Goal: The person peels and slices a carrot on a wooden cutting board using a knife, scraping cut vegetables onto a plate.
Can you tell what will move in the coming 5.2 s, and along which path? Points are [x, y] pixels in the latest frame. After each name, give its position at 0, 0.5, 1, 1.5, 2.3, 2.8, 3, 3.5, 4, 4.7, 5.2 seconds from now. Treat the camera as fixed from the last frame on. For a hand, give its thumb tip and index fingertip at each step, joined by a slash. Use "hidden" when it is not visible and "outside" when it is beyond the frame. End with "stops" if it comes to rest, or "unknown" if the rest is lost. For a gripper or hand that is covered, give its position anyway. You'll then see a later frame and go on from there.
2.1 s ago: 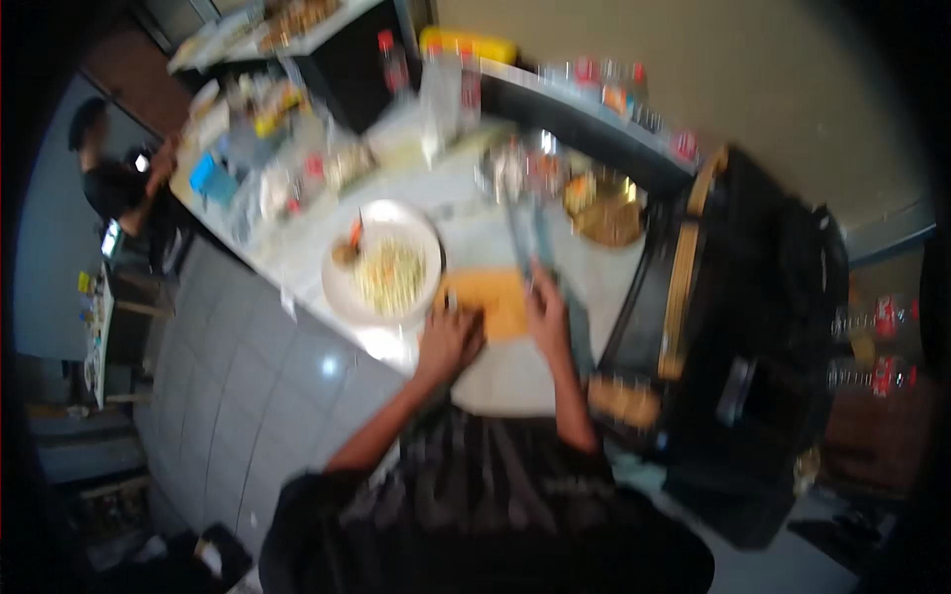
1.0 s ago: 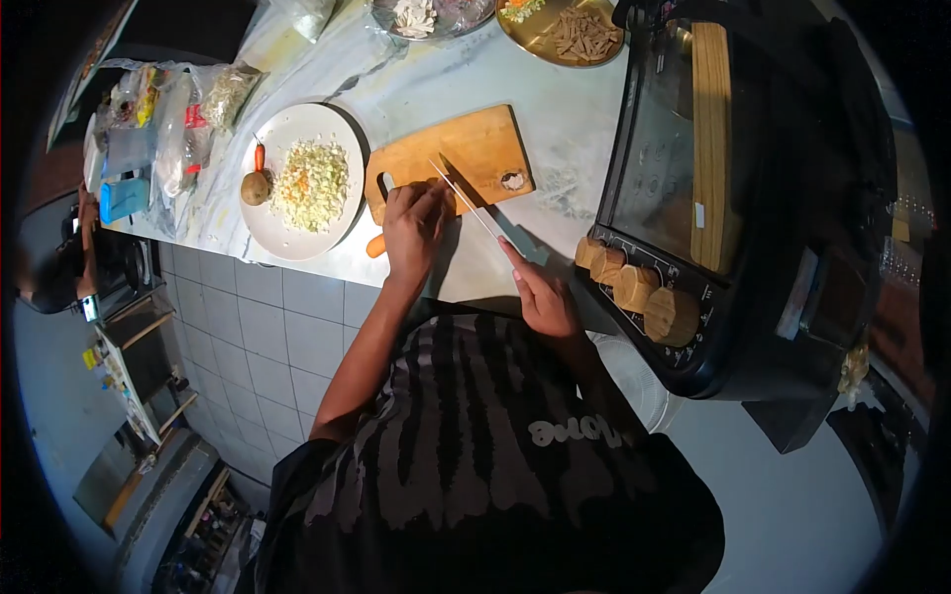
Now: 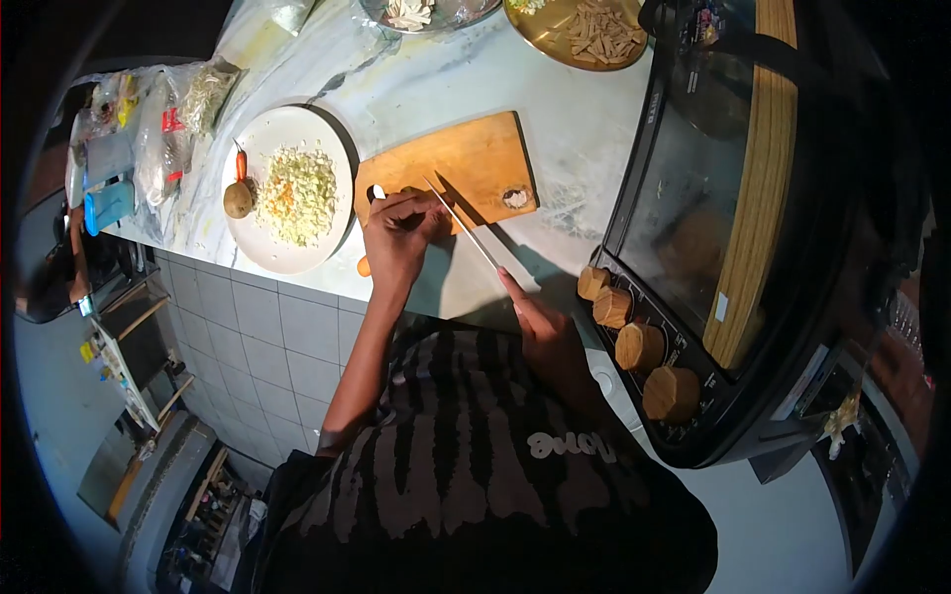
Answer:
kitchen knife: [467, 230] [466, 231] [470, 232] [456, 211] [510, 203] [493, 203] [481, 204] [475, 196] [472, 185] [483, 191] [469, 198]
long orange carrot: [366, 266] [367, 264] [367, 262] [363, 262] [393, 239] stops
left hand: [442, 209]/[440, 197] [438, 212]/[435, 204] [442, 208]/[439, 203] [440, 206]/[432, 196] [436, 166]/[445, 136] [455, 183]/[455, 166] [462, 180]/[460, 160] [464, 174]/[463, 163] [463, 169]/[458, 160] [458, 175]/[458, 164] [459, 167]/[460, 154]
right hand: [522, 305]/[505, 266] [518, 318]/[500, 265] [523, 309]/[508, 260] [510, 285]/[496, 246] [527, 255]/[500, 247] [489, 271]/[500, 233] [481, 279]/[491, 241] [473, 275]/[485, 234] [476, 256]/[485, 216] [487, 259]/[500, 224] [475, 269]/[485, 234]

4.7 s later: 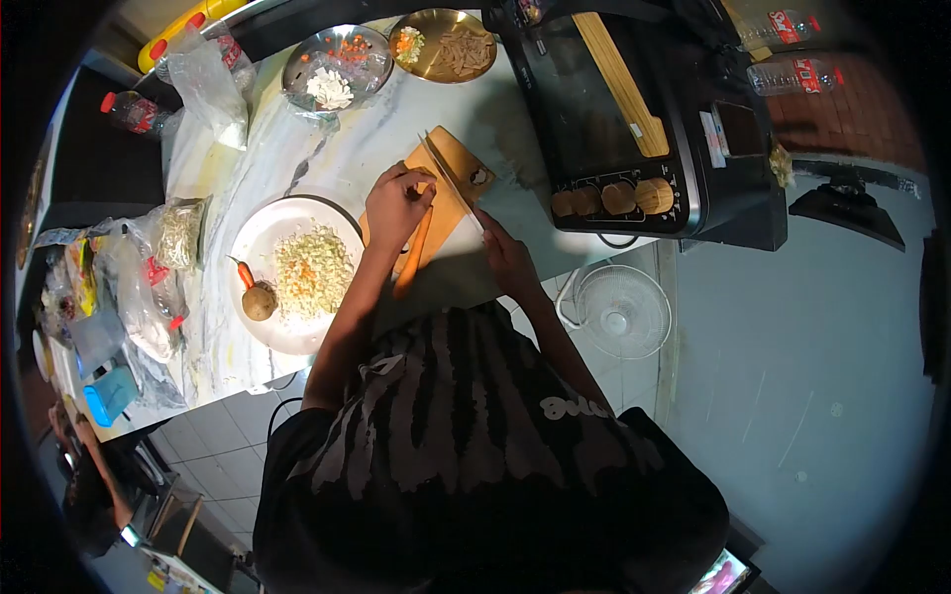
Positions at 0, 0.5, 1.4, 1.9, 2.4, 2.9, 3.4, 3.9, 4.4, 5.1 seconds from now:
kitchen knife: [456, 187] [451, 196] [476, 196] [476, 192] [453, 198] [454, 197] [461, 195] [456, 198] stops
left hand: [434, 186]/[430, 179] [430, 182]/[425, 173] [448, 178]/[460, 161] [433, 184]/[425, 167] [429, 184]/[430, 175] [428, 181]/[425, 176] [430, 178]/[408, 165] stops
right hand: [487, 230]/[480, 203] [483, 240]/[476, 213] [499, 236]/[494, 209] [498, 236]/[492, 209] [484, 240]/[474, 214] [488, 235]/[478, 211] [495, 239]/[485, 219] stops

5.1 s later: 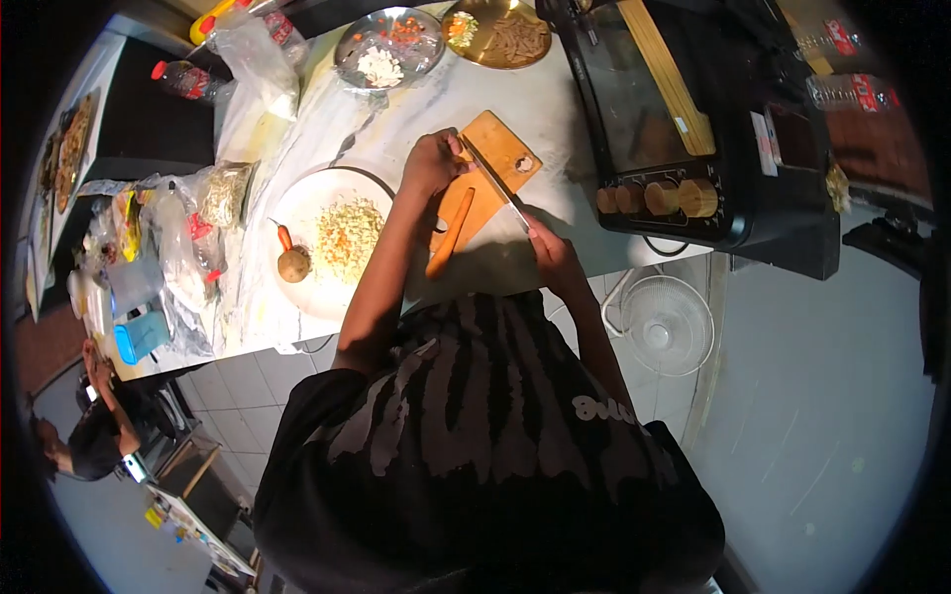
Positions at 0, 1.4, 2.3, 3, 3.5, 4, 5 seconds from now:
kitchen knife: [498, 186] [514, 180] [383, 220] [378, 249] [452, 222] [568, 281] [553, 187]
long orange carrot: [450, 235] [450, 235] [450, 235] [450, 235] [450, 235] [452, 205] [448, 240]
left hand: [474, 161]/[450, 151] [479, 163]/[476, 150] [334, 210]/[330, 207] [323, 238]/[320, 239] [331, 252]/[315, 244] [460, 240]/[456, 213] [508, 161]/[521, 143]
right hand: [533, 227]/[522, 211] [541, 218]/[534, 209] [439, 238]/[437, 236] [433, 261]/[434, 258] [506, 266]/[497, 257] [567, 322]/[562, 334] [547, 234]/[541, 222]

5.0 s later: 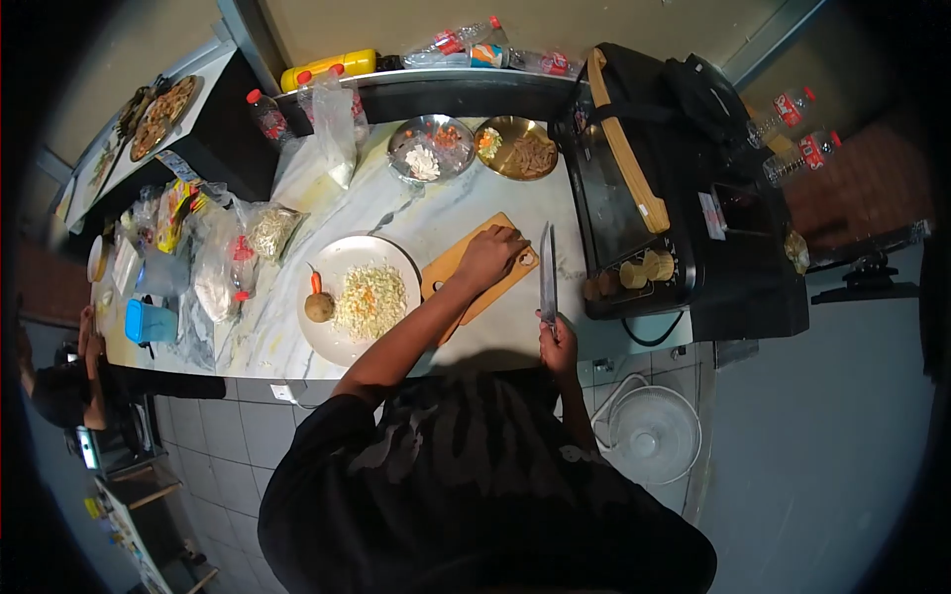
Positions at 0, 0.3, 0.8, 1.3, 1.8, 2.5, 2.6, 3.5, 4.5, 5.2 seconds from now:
kitchen knife: [548, 279] [549, 277] [524, 264] [518, 262] stops
left hand: [513, 252]/[526, 238] [509, 254]/[513, 249] [503, 255]/[503, 247] [505, 254]/[506, 248] [503, 249]/[505, 246] [497, 248]/[500, 245] [496, 249]/[500, 247] [501, 253]/[494, 244] stops
right hand: [541, 319]/[536, 310] [541, 319]/[538, 310] [530, 306]/[533, 285] [530, 307]/[527, 287] [531, 303]/[529, 279] [532, 303]/[529, 281] [531, 305]/[528, 283] [529, 307]/[526, 282] [530, 304]/[526, 287] [530, 299]/[526, 280]

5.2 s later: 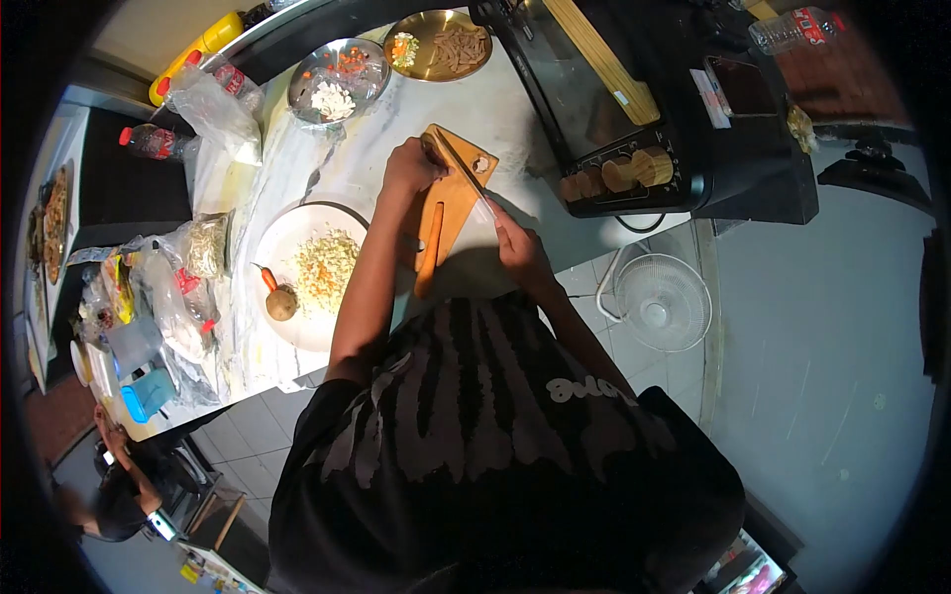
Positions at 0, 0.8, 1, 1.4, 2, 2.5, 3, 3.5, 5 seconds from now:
kitchen knife: [468, 175] [468, 178] [466, 179] [459, 180] [470, 196] [482, 181] [488, 192] [486, 194] [480, 211]
left hand: [450, 168]/[437, 164] [450, 168]/[433, 165] [448, 169]/[434, 164] [436, 180]/[436, 174] [437, 188]/[448, 171] [415, 172]/[418, 161] [429, 175]/[433, 161] [434, 170]/[437, 165] [445, 179]/[453, 147]
right hand: [499, 218]/[490, 196] [501, 216]/[489, 199] [501, 220]/[491, 198] [504, 222]/[491, 197] [506, 232]/[492, 209] [519, 228]/[507, 209] [521, 221]/[507, 198] [519, 226]/[507, 202] [511, 242]/[502, 215]

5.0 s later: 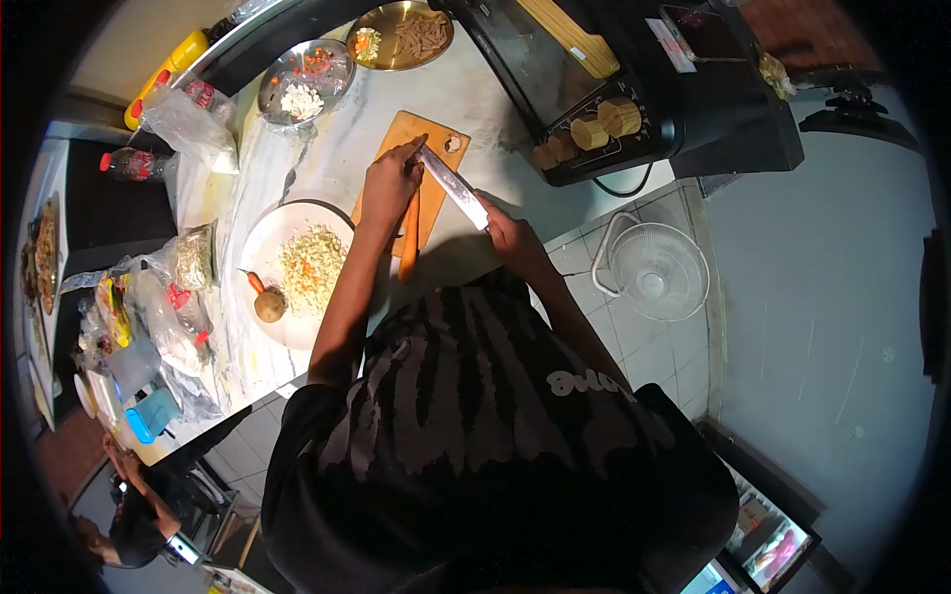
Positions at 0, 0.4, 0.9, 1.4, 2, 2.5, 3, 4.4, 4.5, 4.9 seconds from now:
kitchen knife: [456, 190] [450, 193] [345, 248] [403, 180] [458, 205] [448, 180] [443, 191] [439, 183] [434, 181] [445, 181]
long orange carrot: [410, 241] [410, 241] [410, 241] [410, 241] [418, 192] [408, 191] hidden hidden hidden hidden
left hand: [418, 162]/[422, 130] [415, 159]/[416, 137] [283, 252]/[273, 243] [279, 257]/[264, 244] [419, 194]/[413, 190] [418, 186]/[409, 177] [417, 183]/[406, 185] [417, 181]/[409, 184] [415, 183]/[406, 187] [409, 177]/[394, 174]
right hand: [490, 217]/[479, 191] [481, 221]/[470, 195] [390, 245]/[366, 234] [451, 209]/[432, 184] [503, 229]/[485, 209] [505, 211]/[486, 191] [497, 227]/[476, 197] [502, 201]/[472, 183] [501, 198]/[469, 179] [500, 193]/[468, 173]

